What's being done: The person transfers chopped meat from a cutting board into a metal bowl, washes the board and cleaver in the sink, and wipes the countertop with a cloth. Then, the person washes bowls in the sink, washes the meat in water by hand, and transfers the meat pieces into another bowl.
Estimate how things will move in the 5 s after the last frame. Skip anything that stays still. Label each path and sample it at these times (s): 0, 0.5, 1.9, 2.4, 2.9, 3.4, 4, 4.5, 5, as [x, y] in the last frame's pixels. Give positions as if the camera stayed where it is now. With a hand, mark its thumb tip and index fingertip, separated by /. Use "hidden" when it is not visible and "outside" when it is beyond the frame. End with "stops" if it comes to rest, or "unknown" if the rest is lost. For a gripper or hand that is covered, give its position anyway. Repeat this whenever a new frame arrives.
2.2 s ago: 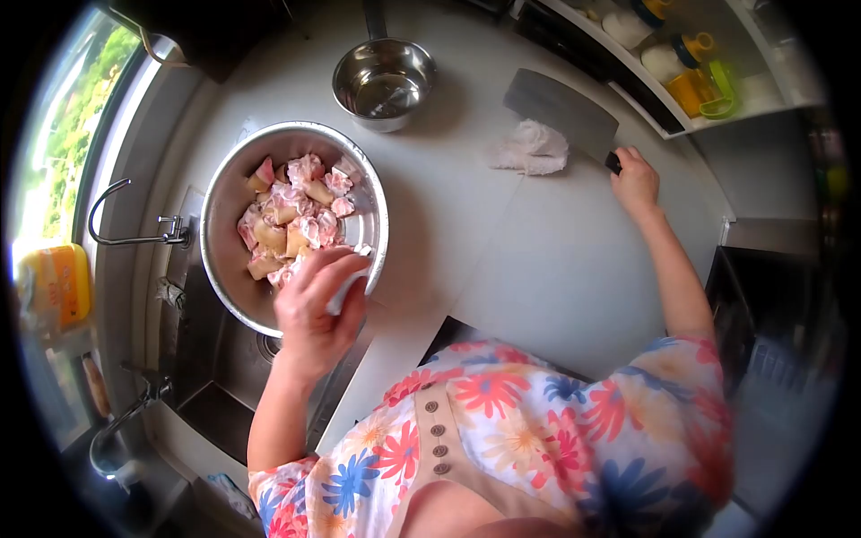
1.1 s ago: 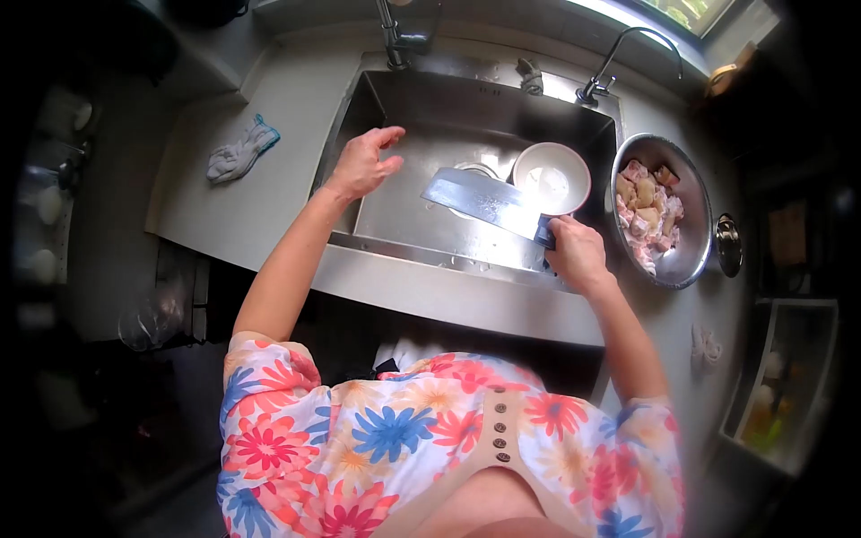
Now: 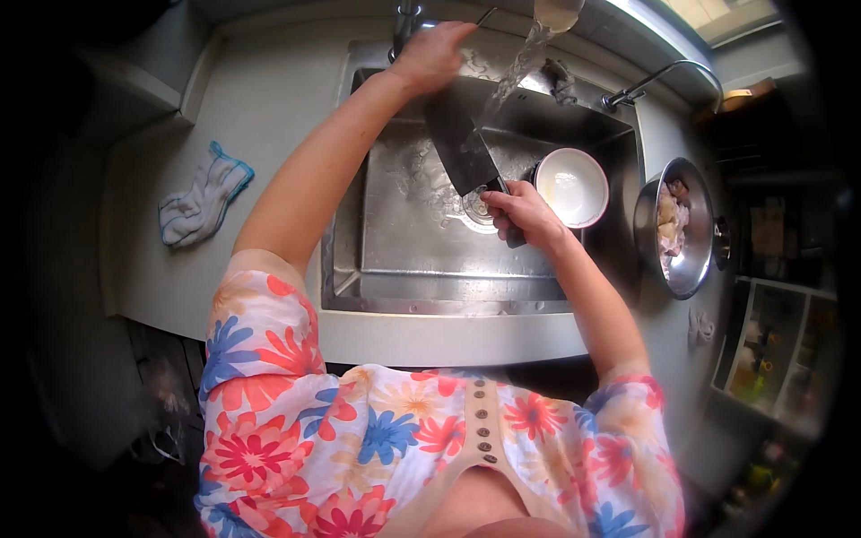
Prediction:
cleaver with black handle: [463, 145] [468, 173] [478, 235] [529, 243] [757, 150] [774, 133] hidden hidden hidden
white cloth with blue trim: [203, 199] [203, 199] [411, 174] [534, 256] [408, 221] [427, 222] [438, 198] [445, 198] [489, 243]
chrome faucet lever: [474, 23] [437, 26] [377, 10] stops
left hand: [459, 50]/[476, 25] [451, 41]/[462, 24] [392, 122]/[399, 110] [485, 187]/[475, 176] [356, 191]/[353, 186] [366, 197]/[357, 193] [379, 177]/[370, 173] [391, 176]/[379, 172] [427, 188]/[420, 174]
right hand: [484, 197]/[493, 205] [480, 221]/[488, 228] [505, 331]/[510, 325] [585, 299]/[599, 279] [771, 202]/[777, 195] [803, 164]/[800, 155] [784, 127]/[785, 129] [764, 127]/[762, 117] [672, 385]/[674, 379]

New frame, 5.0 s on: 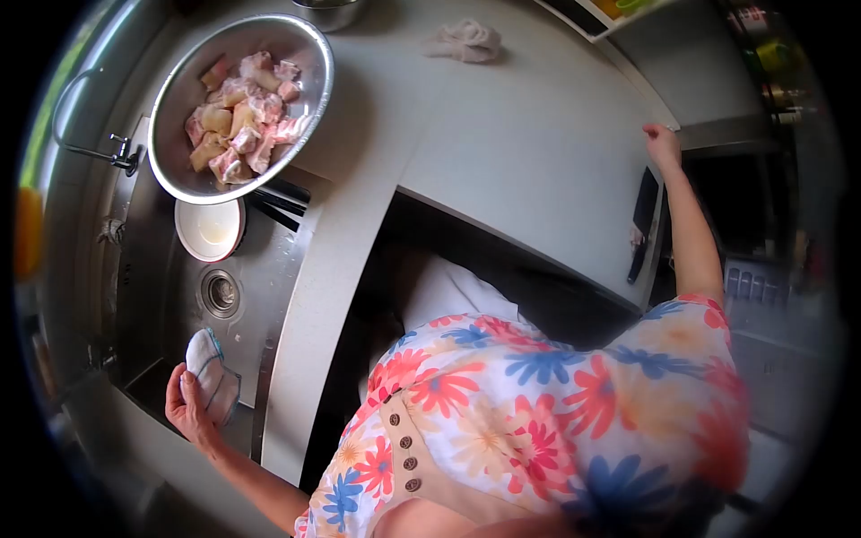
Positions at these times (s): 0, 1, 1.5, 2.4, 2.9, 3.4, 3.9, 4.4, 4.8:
broad cleaver with steel-and-black handle: [644, 213] [437, 123] [234, 308] [183, 347] [195, 342] [209, 341] [196, 340] [167, 364] [191, 383]
white cloth with blue trim: [211, 377] [216, 399] [195, 458] [184, 484] [184, 484] [184, 484] [209, 459] [160, 416] [154, 396]
chrome faucet lever: [113, 300] [113, 300] [113, 300] [138, 276] [136, 276] [133, 286] [117, 344] stops
left hand: [187, 377]/[185, 367] [195, 399]/[193, 391] [183, 450]/[180, 444] [137, 264]/[128, 255] [143, 264]/[133, 251] [131, 285]/[117, 270] [219, 440]/[210, 439] [205, 326]/[194, 315] [147, 335]/[147, 329]
right hand: [646, 130]/[641, 121] [501, 200]/[504, 191] [334, 339]/[335, 329] [213, 344]/[219, 345] [229, 345]/[235, 341] [260, 324]/[261, 314] [246, 332]/[247, 331] [251, 383]/[249, 374] [276, 402]/[274, 390]

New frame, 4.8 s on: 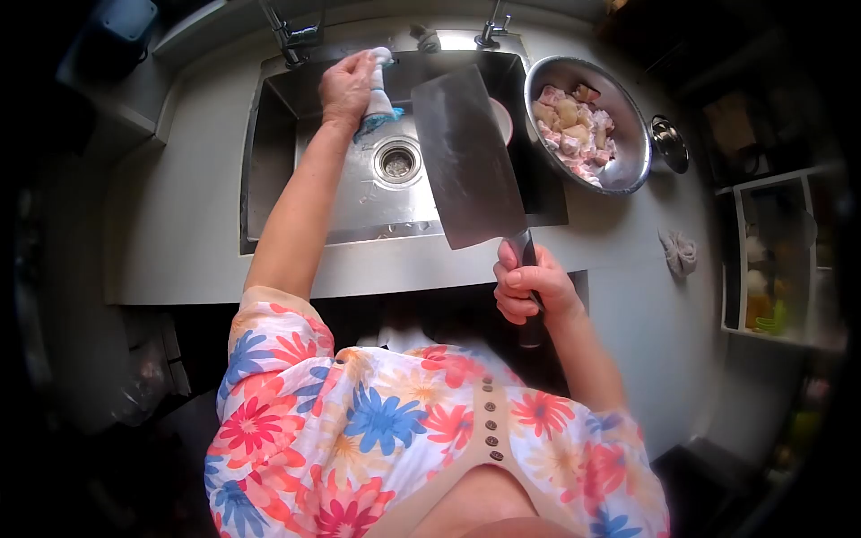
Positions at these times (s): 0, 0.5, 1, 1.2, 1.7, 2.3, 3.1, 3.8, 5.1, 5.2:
broad cleaver with steel-and-black handle: [470, 161] [513, 174] [571, 198] [650, 185] [798, 113] [780, 104] [800, 129] hidden hidden hidden
white cloth with blue trim: [378, 94] [580, 134] [649, 156] [669, 113] [614, 235] [611, 237] [610, 239] [607, 243] [614, 213] [615, 211]
crumpled white rag: [678, 253] [678, 253] [678, 253] [678, 253] [678, 253] [678, 253] [678, 253] [678, 253] [655, 232] [656, 232]
left hand: [376, 54]/[375, 51] [525, 128]/[519, 121] [576, 162]/[576, 155] [582, 126]/[584, 121] [606, 242]/[604, 237] [605, 245]/[608, 239] [604, 245]/[609, 238] [601, 250]/[607, 242] [611, 217]/[610, 210] [608, 221]/[613, 210]
right hand: [506, 271]/[512, 262] [571, 219]/[572, 212] [616, 254]/[617, 239] [700, 254]/[707, 243] [810, 147]/[815, 145] [805, 129]/[807, 122] [808, 145]/[809, 133] [794, 136]/[794, 127] [649, 247]/[652, 234] [648, 245]/[652, 233]

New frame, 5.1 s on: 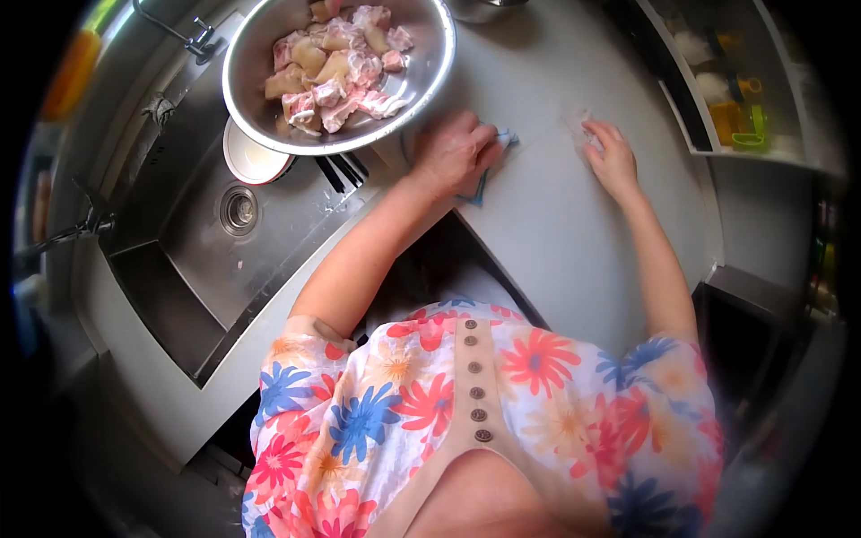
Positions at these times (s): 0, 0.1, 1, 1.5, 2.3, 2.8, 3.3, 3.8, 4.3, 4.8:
white cloth with blue trim: [490, 155] [495, 146] [226, 332] [215, 345] [193, 383] stops
crumpled white rag: [583, 132] [585, 130] [625, 118] [624, 129] [648, 166] [648, 166] [648, 166] [648, 166] [648, 166] hidden
perforated metal sink strainer: [239, 210] [239, 210] [239, 210] [239, 210] [239, 210] [293, 181] [294, 177] [269, 217] [220, 293] [278, 281]
left hand: [498, 150]/[492, 142] [497, 154]/[498, 138] [229, 328]/[215, 323] [222, 343]/[209, 337] [329, 219]/[330, 217] [322, 180]/[332, 176] [306, 179]/[313, 175] [306, 212]/[298, 197] [333, 206]/[323, 192] [304, 238]/[292, 213]
right hand: [586, 146]/[586, 125] [584, 143]/[585, 124] [622, 131]/[629, 115] [619, 144]/[623, 128] [508, 157]/[502, 156] [500, 162]/[496, 163] [492, 159]/[488, 160] [502, 156]/[498, 157] [354, 208]/[330, 192] [393, 184]/[395, 171]

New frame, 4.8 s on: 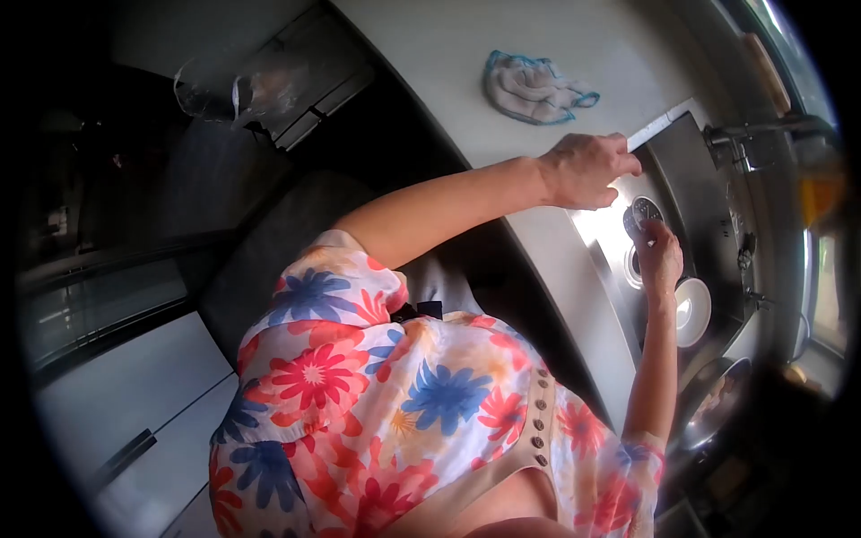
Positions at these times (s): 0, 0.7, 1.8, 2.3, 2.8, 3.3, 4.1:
white cloth with blue trim: [535, 89] [535, 89] [535, 89] [535, 89] [535, 89] [535, 89] outside
large metal bowl: [713, 403] [713, 403] [713, 403] [713, 403] [713, 403] [713, 403] [768, 369]
chopped meat pieces: [716, 397] [716, 397] [716, 397] [716, 397] [716, 397] [716, 397] [765, 359]
perforated metal sink strainer: [644, 218] [248, 92] [405, 62] [545, 56] [708, 168] [655, 151] [665, 162]
clear plastic bag with scraps: [242, 89] [355, 95] [408, 54] [402, 58] [196, 127] stops
left hand: [612, 191]/[628, 172] [290, 63]/[285, 43] [335, 51]/[342, 34] [284, 58]/[285, 38] [266, 37]/[261, 21] [407, 36]/[419, 22] outside
right hand: [639, 232]/[645, 228] [337, 59]/[353, 74] [440, 43]/[447, 65] [632, 54]/[601, 63] [730, 177]/[714, 178] [650, 173]/[654, 158] [715, 370]/[718, 360]

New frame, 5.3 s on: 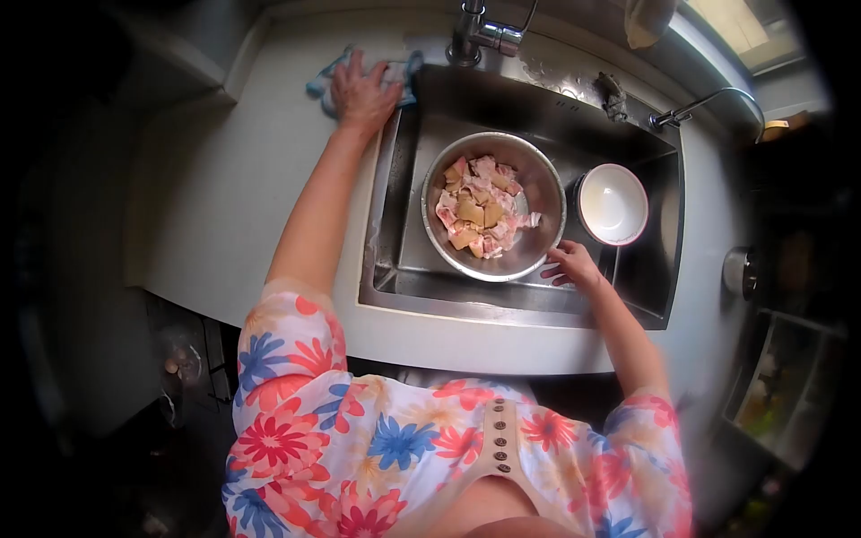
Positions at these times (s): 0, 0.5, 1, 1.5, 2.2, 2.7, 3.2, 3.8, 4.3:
white cloth with blue trim: [363, 78] [387, 142] [318, 140] [318, 141] [326, 136] [339, 133] stops
chopped meat pieces: [482, 206] [473, 214] [473, 214] [464, 214] [480, 207] [487, 197] [483, 200] [485, 209] [476, 209]
chrome faucet lever: [526, 22] [526, 22] [524, 44] [521, 47] [516, 51] hidden hidden hidden hidden
left hand: [393, 85]/[383, 67] [370, 144]/[384, 134] [318, 158]/[322, 135] [312, 158]/[316, 133] [320, 154]/[323, 130] stops
right hand: [548, 251]/[546, 249] [569, 119]/[564, 105] [549, 72]/[535, 42] [460, 232]/[463, 187] [494, 215]/[497, 192] [481, 196]/[489, 173] [476, 194]/[480, 172] [486, 183]/[493, 161] [488, 224]/[489, 195]

